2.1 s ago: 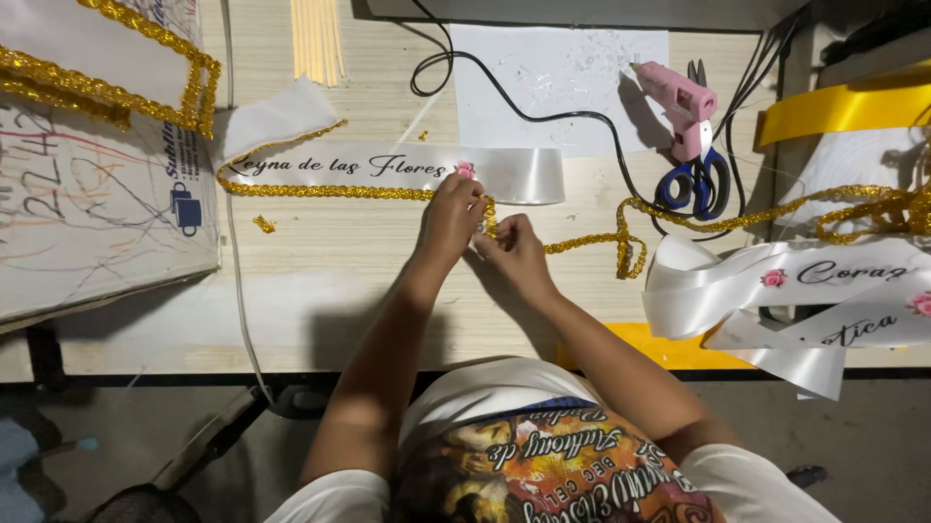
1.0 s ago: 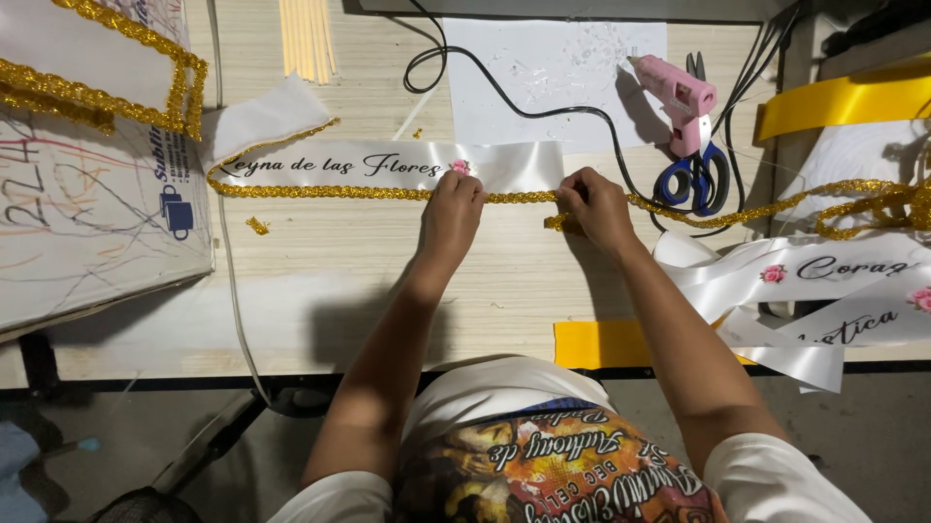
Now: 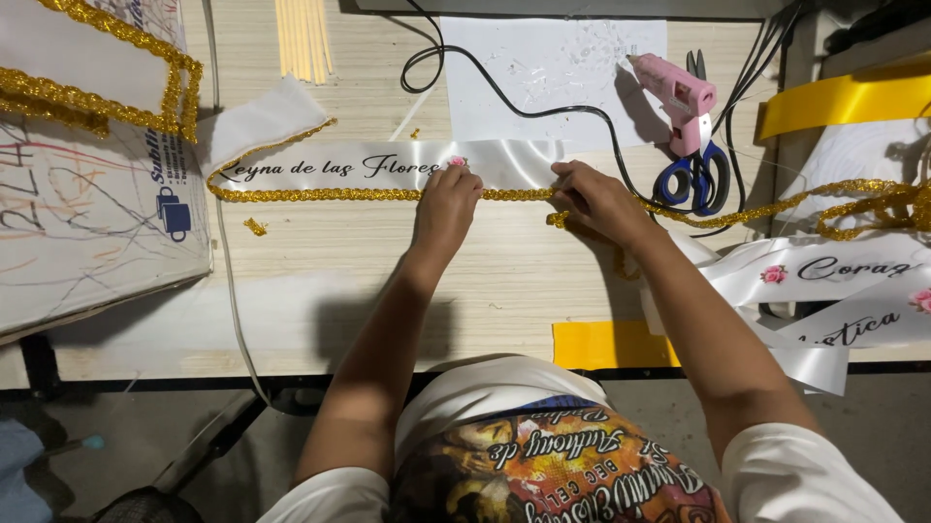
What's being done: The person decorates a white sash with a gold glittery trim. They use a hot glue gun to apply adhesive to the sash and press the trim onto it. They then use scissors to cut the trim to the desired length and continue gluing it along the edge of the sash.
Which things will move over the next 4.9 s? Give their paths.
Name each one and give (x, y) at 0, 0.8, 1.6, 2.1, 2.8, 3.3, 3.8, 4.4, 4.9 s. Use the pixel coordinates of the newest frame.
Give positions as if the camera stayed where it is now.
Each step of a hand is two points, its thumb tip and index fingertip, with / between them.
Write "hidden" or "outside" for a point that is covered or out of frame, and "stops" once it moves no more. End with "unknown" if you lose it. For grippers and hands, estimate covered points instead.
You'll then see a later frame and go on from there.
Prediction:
left hand: (480, 191)/(478, 187) (484, 192)/(477, 186) (486, 190)/(477, 185) (485, 190)/(477, 186) (485, 189)/(481, 183) (484, 188)/(480, 184) (484, 190)/(479, 186) (479, 201)/(478, 191) (487, 220)/(489, 193)
right hand: (558, 201)/(565, 185) (557, 194)/(556, 171) (557, 184)/(560, 183) (574, 181)/(577, 178) (564, 187)/(567, 165) (566, 183)/(566, 173) (577, 180)/(594, 173) (502, 225)/(504, 201) (505, 220)/(507, 197)

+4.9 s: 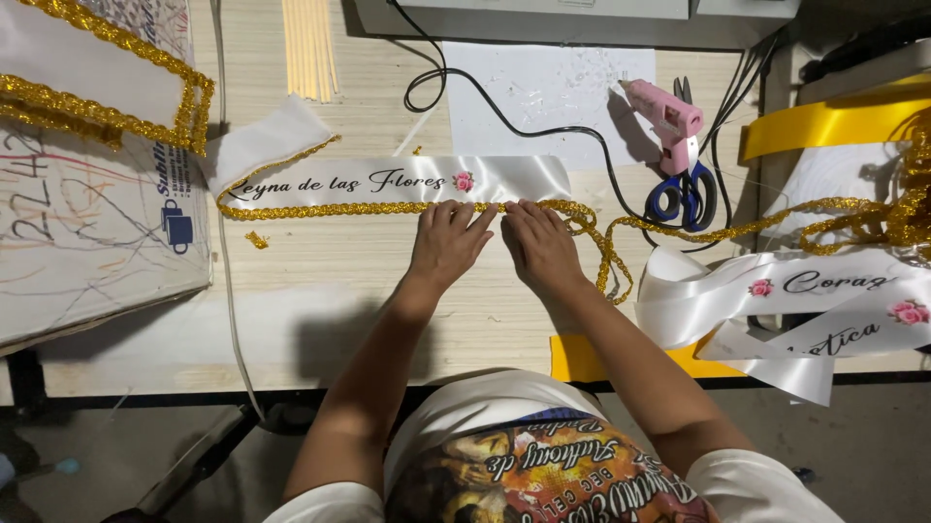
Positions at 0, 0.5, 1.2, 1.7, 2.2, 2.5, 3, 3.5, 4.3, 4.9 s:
right hand: (508, 232)/(510, 210) (522, 232)/(521, 209) (551, 226)/(550, 198) (563, 229)/(560, 204) (565, 228)/(566, 201) (564, 224)/(567, 199) (618, 204)/(622, 192) (498, 231)/(498, 213) (551, 228)/(553, 206) (543, 225)/(550, 199)

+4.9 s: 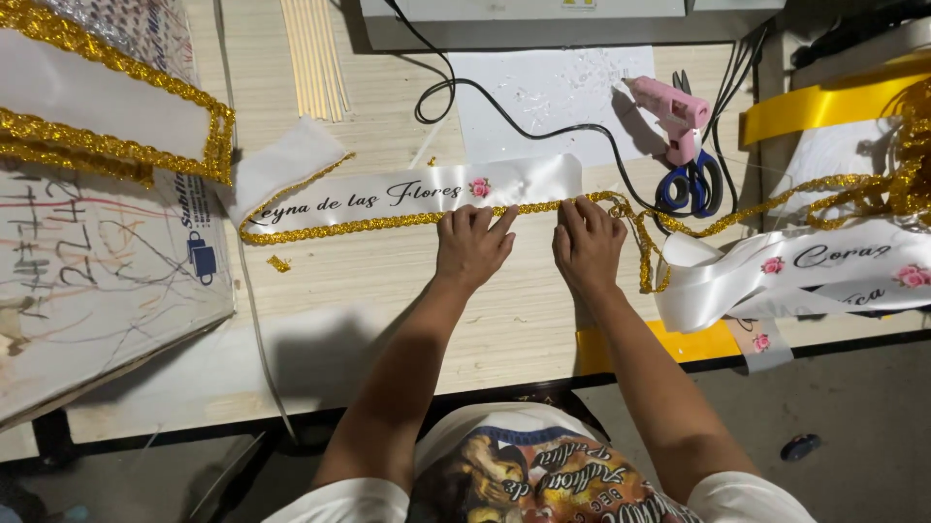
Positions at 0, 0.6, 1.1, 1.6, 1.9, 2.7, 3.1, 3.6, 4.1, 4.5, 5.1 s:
white sash printed Reyna de las Flores: (409, 195) (410, 193) (404, 190) (406, 187) (428, 181) (439, 190) (438, 188) (452, 193) (450, 193) (453, 200) (482, 212)
gold glittery trim: (541, 206) (541, 204) (540, 203) (529, 202) (550, 195) (559, 197) (562, 193) (576, 163) (576, 158) (586, 161) (606, 180)
left hand: (511, 234)/(515, 207) (520, 241)/(522, 203) (544, 252)/(531, 200) (418, 233)/(409, 208) (396, 256)/(389, 233) (337, 238)/(325, 236) (326, 251)/(315, 237) (274, 221)/(273, 216) (229, 193)/(226, 184) (235, 198)/(236, 196) (236, 224)/(235, 209)
right hand: (562, 229)/(568, 203) (546, 233)/(555, 203) (542, 233)/(553, 204) (545, 230)/(554, 200) (582, 214)/(579, 193) (624, 190)/(615, 180) (609, 201)/(614, 172) (661, 156)/(665, 152) (665, 148)/(665, 160) (686, 151)/(678, 152) (787, 155)/(781, 153)

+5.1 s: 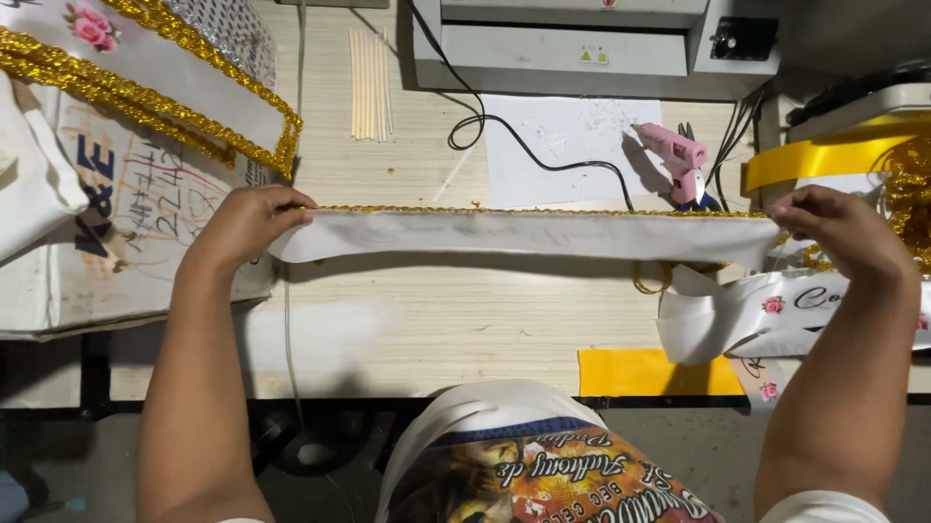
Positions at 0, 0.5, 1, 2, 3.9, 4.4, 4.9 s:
white sash printed Reyna de las Flores: (516, 232) (516, 231) (496, 247) (522, 242) (524, 251) (524, 251) (507, 244)
gold glittery trim: (626, 214) (628, 208) (619, 263) stops
pink hot glue gun: (676, 153) (676, 153) (676, 153) (696, 150) outside hidden hidden
left hand: (312, 219)/(311, 208) (328, 205)/(323, 197) (360, 270)/(363, 262) (403, 283)/(400, 276) (530, 253)/(529, 248) (614, 175)/(613, 143) (419, 265)/(419, 258)
right hand: (780, 209)/(774, 209) (807, 216)/(801, 215) (773, 255)/(764, 253) (690, 173)/(701, 157) outside unknown

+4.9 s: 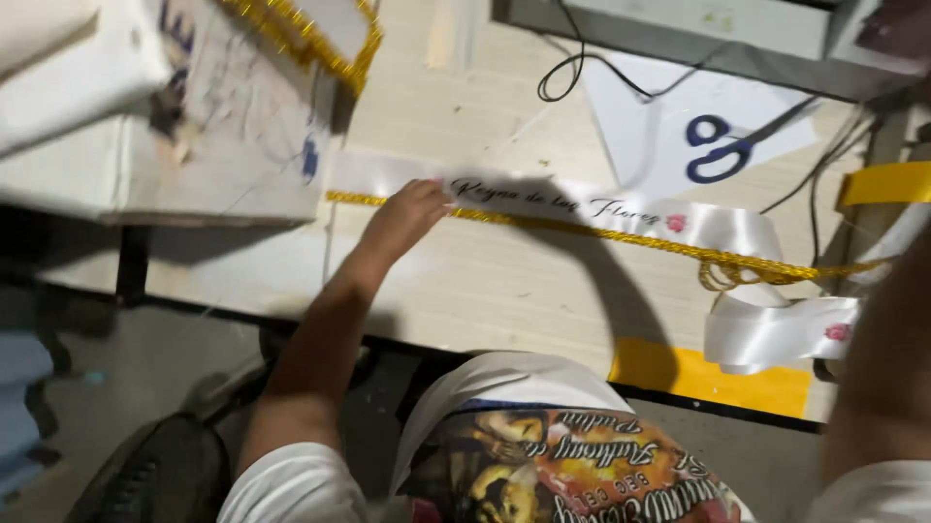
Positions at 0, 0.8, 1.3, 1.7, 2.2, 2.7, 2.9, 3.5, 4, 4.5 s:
white sash printed Reyna de las Flores: (560, 200) (514, 188) (510, 197) (504, 191) stops
gold glittery trim: (662, 245) (638, 236) (640, 232) (638, 220) stops
pink hot glue gun: hidden (530, 199) (503, 214) (497, 212) (489, 210) (488, 209) (488, 209) (488, 208) (486, 211) (538, 209)
right hand: (779, 112)/(772, 82) (525, 224)/(523, 206) (501, 237)/(511, 222) (499, 235)/(510, 221) (493, 232)/(503, 216) (493, 230)/(503, 215) (492, 230)/(503, 215) (490, 229)/(503, 213) (491, 232)/(500, 215) (535, 227)/(537, 221)

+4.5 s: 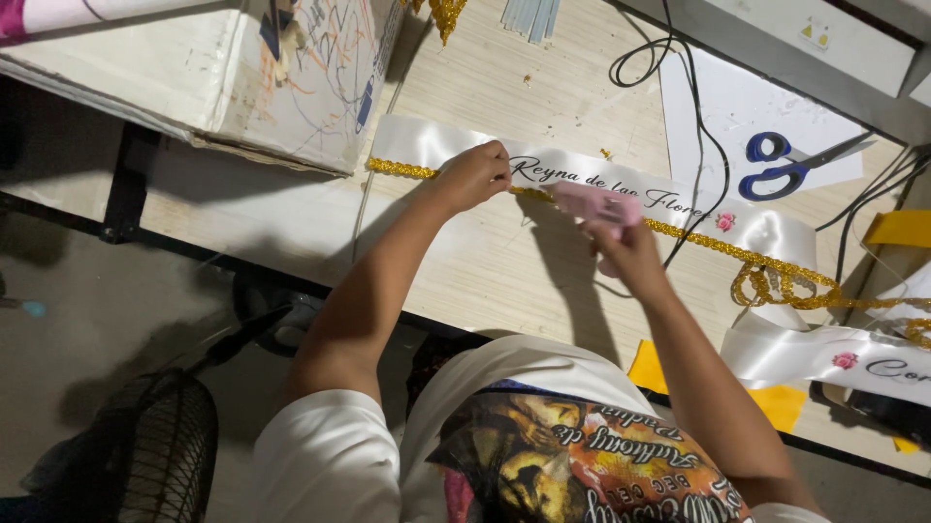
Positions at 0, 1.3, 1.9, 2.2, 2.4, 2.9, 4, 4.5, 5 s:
pink hot glue gun: (604, 211) (746, 125) stops
left hand: (506, 186)/(504, 183) (491, 191)/(494, 177) (496, 225)/(493, 186) (495, 224)/(493, 186) (496, 224)/(499, 186) (497, 221)/(505, 189) (499, 221)/(504, 190) (502, 220)/(510, 189) (506, 218)/(517, 187)
right hand: (593, 228)/(593, 221) (727, 208)/(755, 193) (548, 232)/(537, 199) (545, 232)/(538, 199) (543, 232)/(536, 200) (544, 234)/(533, 201) (537, 235)/(520, 199) (546, 229)/(532, 193) (556, 227)/(543, 196)

